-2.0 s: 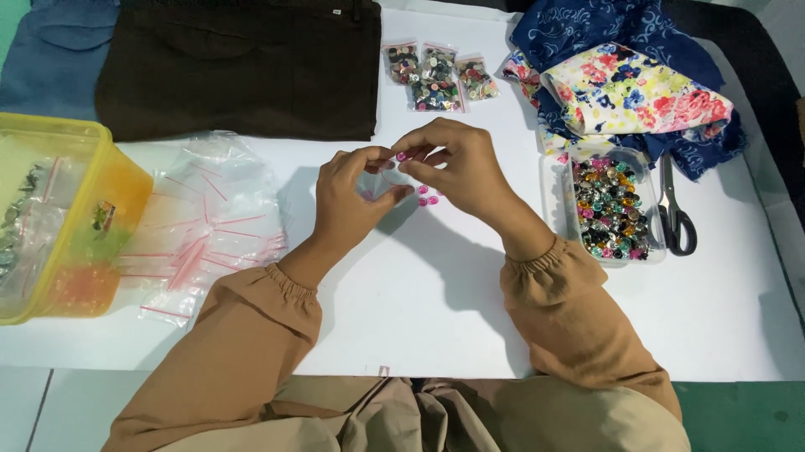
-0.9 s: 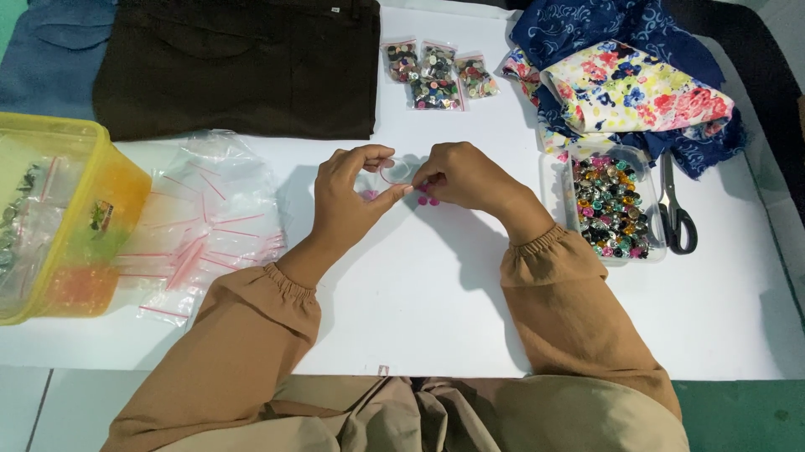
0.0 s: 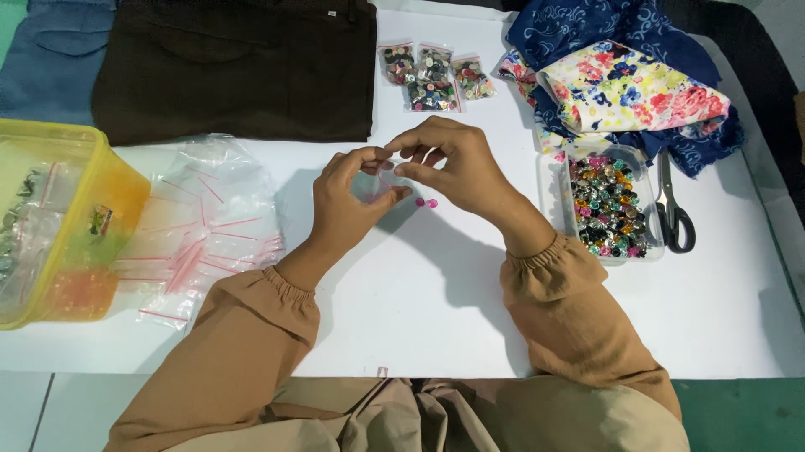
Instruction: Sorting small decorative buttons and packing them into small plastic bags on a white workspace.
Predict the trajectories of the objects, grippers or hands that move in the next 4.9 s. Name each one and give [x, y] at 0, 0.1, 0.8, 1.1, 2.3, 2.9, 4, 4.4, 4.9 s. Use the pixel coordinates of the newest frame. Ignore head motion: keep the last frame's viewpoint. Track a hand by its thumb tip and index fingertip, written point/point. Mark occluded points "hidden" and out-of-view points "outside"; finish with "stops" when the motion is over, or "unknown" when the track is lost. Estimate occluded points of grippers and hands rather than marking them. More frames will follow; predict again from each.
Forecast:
small clear zip bag: [379, 185] [379, 184] [378, 182] [376, 183] [389, 192] [396, 193] outside outside outside
left hand: [407, 189]/[385, 161] [408, 190]/[386, 160] [406, 189]/[386, 158] [405, 189]/[385, 158] [401, 184]/[390, 156] [393, 182]/[397, 156] [1, 245]/outside outside outside
right hand: [396, 169]/[388, 147] [407, 161]/[405, 144] [429, 207]/[417, 195] [425, 205]/[415, 197] [409, 179]/[401, 175] [402, 173]/[397, 162] outside outside [50, 276]/[31, 259]

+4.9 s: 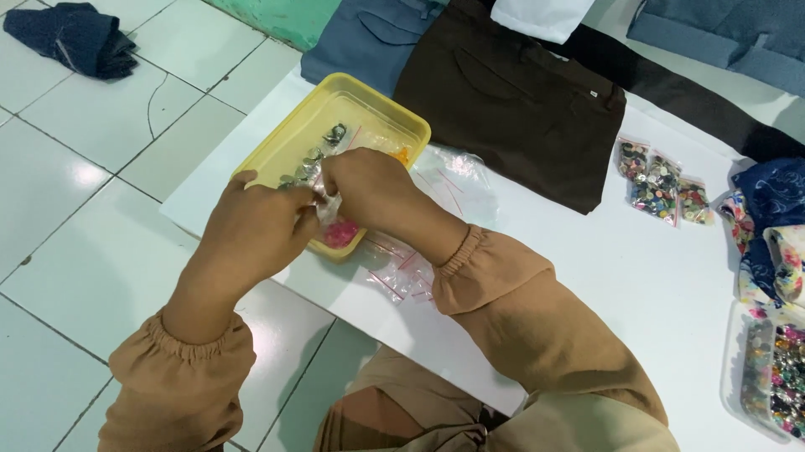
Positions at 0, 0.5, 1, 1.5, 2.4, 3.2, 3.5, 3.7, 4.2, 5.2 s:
small clear zip bag: [328, 211] [333, 203] [417, 240] hidden hidden hidden hidden hidden hidden hidden
dark round button: hidden hidden hidden hidden hidden hidden hidden hidden [777, 317] [625, 264]
left hand: [310, 219]/[309, 211] [313, 212]/[305, 204] [595, 271]/[599, 252] [785, 363]/[793, 358] [803, 365]/outside outside outside outside [718, 293]/[737, 294] [643, 257]/[655, 249]
right hand: [343, 215]/[336, 196] [344, 208]/[346, 208] [614, 291]/[612, 284] outside outside outside outside outside [794, 326]/[802, 322] [673, 277]/[677, 266]

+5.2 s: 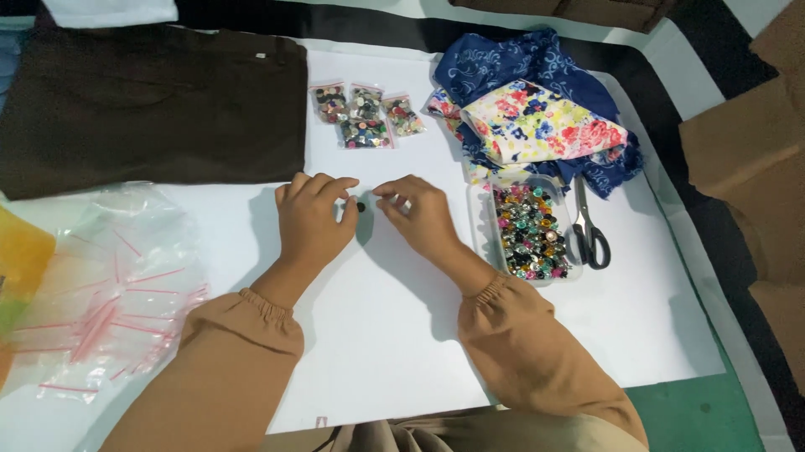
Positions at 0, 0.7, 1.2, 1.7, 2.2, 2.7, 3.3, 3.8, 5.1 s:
dark round button: hidden hidden hidden hidden hidden [424, 212] [351, 218] hidden [356, 217]
dark round button: hidden hidden hidden hidden hidden [445, 221] [360, 215] [357, 218] [368, 217]
left hand: [347, 200]/[353, 186] [520, 213]/[523, 208] [533, 206]/[532, 192] [524, 205]/[529, 198] [519, 195]/[523, 190] [420, 217]/[425, 208] [338, 221]/[345, 214] [341, 218]/[342, 209] [533, 218]/[540, 211]
right hand: [381, 203]/[376, 192] [537, 196]/[535, 187] [531, 198]/[531, 194] [534, 217]/[530, 210] [529, 203]/[535, 195] [440, 228]/[439, 210] [365, 216]/[360, 208] [365, 220]/[363, 205] [549, 215]/[549, 206]

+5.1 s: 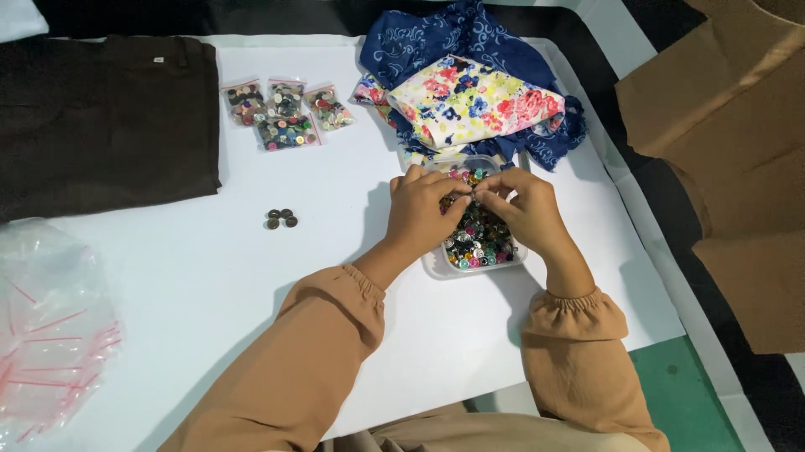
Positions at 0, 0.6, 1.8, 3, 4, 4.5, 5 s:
dark round button: hidden hidden [328, 240] hidden [271, 235] stops
dark round button: hidden hidden [337, 241] hidden [297, 225] stops
left hand: [463, 200]/[469, 192] [458, 192]/[459, 184] [325, 247]/[326, 241] [303, 248]/[298, 230] [474, 209]/[472, 206] [478, 208]/[476, 211] [475, 198]/[472, 199]
right hand: [478, 196]/[477, 186] [483, 183]/[480, 180] [337, 242]/[334, 233] [319, 232]/[313, 221] [499, 220]/[496, 209] [499, 224]/[498, 215] [497, 203]/[501, 198]

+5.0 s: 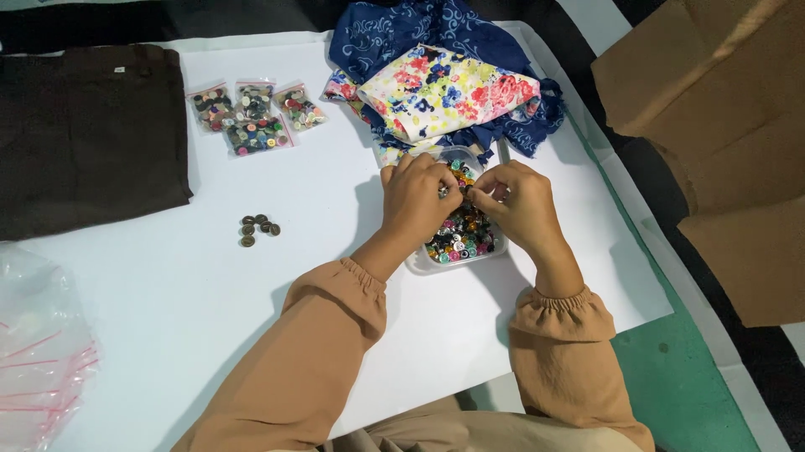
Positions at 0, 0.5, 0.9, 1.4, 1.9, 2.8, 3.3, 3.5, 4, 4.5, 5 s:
small clear zip bag: hidden hidden hidden hidden hidden hidden outside outside [58, 287] [143, 248] [186, 265]
dark round button: hidden [376, 216] [320, 231] [258, 246] stops
dark round button: hidden hidden [288, 232] [273, 242] stops
left hand: [452, 190]/[449, 190] [369, 219]/[365, 217] [243, 253]/[239, 252] [249, 250]/[247, 251] [222, 245]/[216, 244] outside outside outside [82, 276]/[77, 268] [160, 246]/[138, 252] [214, 267]/[165, 260]
right hand: [473, 193]/[477, 188] [412, 203]/[420, 200] [293, 229]/[292, 230] [280, 233]/[280, 232] [236, 236]/[243, 240] [5, 313]/outside outside outside [54, 285]/[15, 263] [149, 241]/[134, 233] [195, 252]/[183, 247]

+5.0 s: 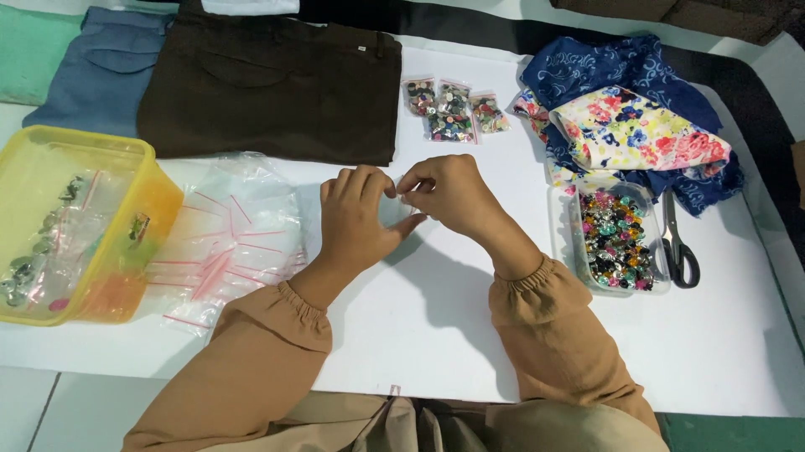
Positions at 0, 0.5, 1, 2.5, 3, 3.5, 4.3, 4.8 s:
left hand: [412, 216]/[390, 197] [419, 220]/[402, 177] [411, 211]/[394, 180] [415, 212]/[397, 183] [419, 215]/[402, 184] stops
right hand: [409, 199]/[401, 192] [411, 210]/[408, 192] [449, 205]/[442, 197] [436, 226]/[430, 219] [428, 194]/[424, 184] [426, 188]/[420, 174] [453, 217]/[447, 208] [434, 198]/[433, 186]

